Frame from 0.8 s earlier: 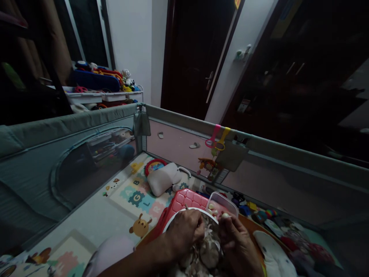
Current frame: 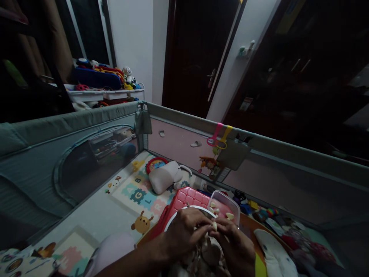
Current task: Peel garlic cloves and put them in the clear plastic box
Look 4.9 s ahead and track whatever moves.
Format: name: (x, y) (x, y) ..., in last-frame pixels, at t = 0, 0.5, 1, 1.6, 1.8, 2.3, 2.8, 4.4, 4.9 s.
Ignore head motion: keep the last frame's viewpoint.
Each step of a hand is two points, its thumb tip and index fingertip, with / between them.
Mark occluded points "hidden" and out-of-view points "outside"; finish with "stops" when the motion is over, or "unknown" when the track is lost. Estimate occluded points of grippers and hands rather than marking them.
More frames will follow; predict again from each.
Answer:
pale garlic clove: (214, 226) (214, 227) (228, 217) (230, 216) hidden hidden hidden hidden hidden
whole white garlic bulb: (212, 252) (212, 252) (212, 252) (212, 252) (212, 252) (212, 252) (211, 248) (233, 247) (224, 262)
left hand: (211, 226)/(216, 226) (208, 224)/(212, 228) (201, 218)/(204, 223) (207, 223)/(214, 213) (203, 219)/(210, 211) (197, 207)/(200, 193) (194, 230)/(201, 220) (204, 231)/(197, 229) (196, 230)/(203, 224)
right hand: (213, 229)/(212, 229) (213, 230)/(210, 226) (229, 217)/(225, 213) (233, 213)/(230, 214) (232, 208)/(233, 202) (218, 231)/(215, 233) (217, 250)/(208, 246) (236, 253)/(226, 239) (226, 271)/(219, 250)

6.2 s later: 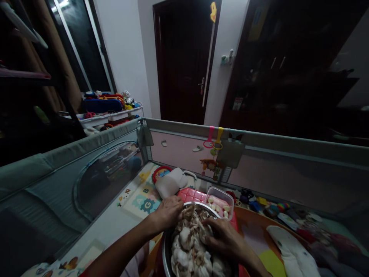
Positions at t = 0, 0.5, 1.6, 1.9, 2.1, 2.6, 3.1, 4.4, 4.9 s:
small garlic clove: hidden hidden (207, 215) (208, 224) (207, 223) (203, 217) stops
left hand: (180, 212)/(181, 213) (184, 208)/(183, 210) (203, 227)/(211, 222) (203, 222)/(207, 223) (203, 223)/(209, 220) (202, 221)/(204, 224) (200, 213)/(203, 216) (201, 220)/(206, 221) (202, 217)/(206, 221)
right hand: (207, 239)/(201, 228) (207, 234)/(204, 223) (206, 217)/(207, 217) (205, 224)/(205, 221) (204, 226)/(202, 222) (204, 215)/(201, 221) (204, 221)/(201, 220) stops

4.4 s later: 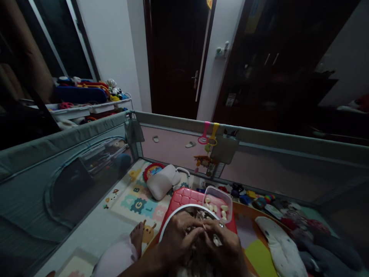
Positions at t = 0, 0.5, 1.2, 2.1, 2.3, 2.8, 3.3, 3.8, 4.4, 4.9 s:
small garlic clove: (204, 227) (204, 226) (202, 217) (200, 222) (200, 222) (198, 221) (203, 216) (202, 219) (197, 219) (206, 220)
left hand: (202, 228)/(207, 228) (204, 225)/(207, 228) (201, 215)/(206, 218) (199, 222)/(204, 226) (199, 221)/(204, 227) (195, 220)/(200, 226) (191, 215)/(195, 220) (198, 219)/(202, 220) (193, 219)/(197, 223) (192, 215)/(195, 222)
right hand: (206, 230)/(200, 229) (208, 228)/(201, 228) (205, 220)/(200, 218) (205, 227)/(198, 227) (204, 226)/(197, 226) (202, 225)/(194, 226) (208, 215)/(206, 216) (204, 219)/(201, 214) (202, 226)/(195, 220) (205, 222)/(204, 218)

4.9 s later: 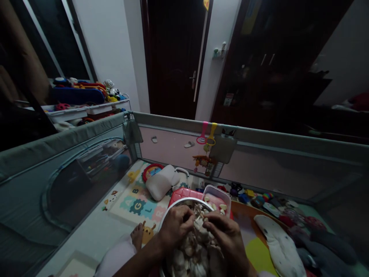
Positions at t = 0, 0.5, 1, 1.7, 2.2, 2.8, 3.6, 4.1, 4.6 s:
small garlic clove: (205, 220) (202, 214) (197, 220) (188, 221) (192, 217) (205, 211) (196, 220) (199, 215) (219, 203)
left hand: (191, 215)/(194, 222) (192, 218)/(199, 216) (197, 219)/(198, 222) (187, 221)/(190, 225) (188, 213)/(191, 219) (187, 213)/(189, 219) (194, 220)/(196, 224) (188, 214)/(190, 219) (190, 213)/(190, 218)
right hand: (204, 222)/(203, 218) (202, 218)/(201, 211) (198, 222)/(197, 219) (189, 228)/(189, 224) (192, 220)/(192, 215) (206, 210)/(201, 213) (200, 226)/(194, 216) (202, 215)/(198, 213) (220, 202)/(219, 197)

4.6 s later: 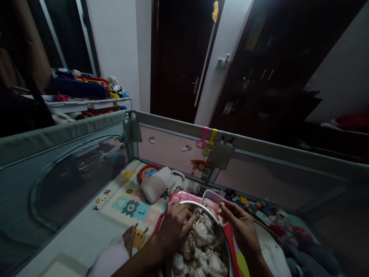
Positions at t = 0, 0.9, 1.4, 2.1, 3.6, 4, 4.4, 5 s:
garlic stalk remnant: hidden hidden hidden (192, 225) (201, 213) (201, 215) (202, 216) (209, 216)
left hand: (192, 216)/(191, 221) (184, 219)/(195, 218) (184, 212)/(191, 212) (186, 230)/(189, 222) (198, 235)/(199, 222) (194, 225)/(200, 223) (199, 224)/(201, 216) (195, 223)/(198, 229)
right hand: (221, 207)/(220, 201) (218, 205)/(216, 201) (202, 240)/(197, 224) (208, 237)/(204, 235) (200, 220)/(199, 223) (199, 221)/(200, 226) (204, 217)/(202, 220) (199, 220)/(192, 227)

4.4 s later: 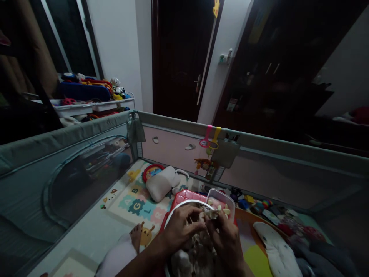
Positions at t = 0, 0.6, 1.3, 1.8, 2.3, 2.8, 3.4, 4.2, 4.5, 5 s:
garlic stalk remnant: (208, 215) (215, 215) (201, 261) (201, 261) (201, 261) (201, 261) (201, 261) (201, 261) (201, 261) hidden
pinkish garlic clove: (202, 218) (199, 219) (195, 212) (201, 217) (207, 217) (204, 219) (201, 221) (208, 218) (208, 218) (207, 222)
left hand: (205, 223)/(206, 215) (201, 223)/(203, 228) (198, 207)/(200, 209) (202, 211)/(203, 217) (205, 218)/(209, 214) (203, 220)/(206, 230) (202, 224)/(203, 227) (192, 212)/(194, 220) (198, 218)/(205, 216) (205, 219)/(209, 225)
right hand: (209, 217)/(208, 220) (205, 220)/(198, 226) (213, 247)/(201, 243) (204, 225)/(201, 218) (208, 220)/(206, 221) (211, 226)/(201, 215) (204, 229)/(197, 218) (210, 224)/(205, 215) (211, 225)/(208, 215) (211, 227)/(208, 221)

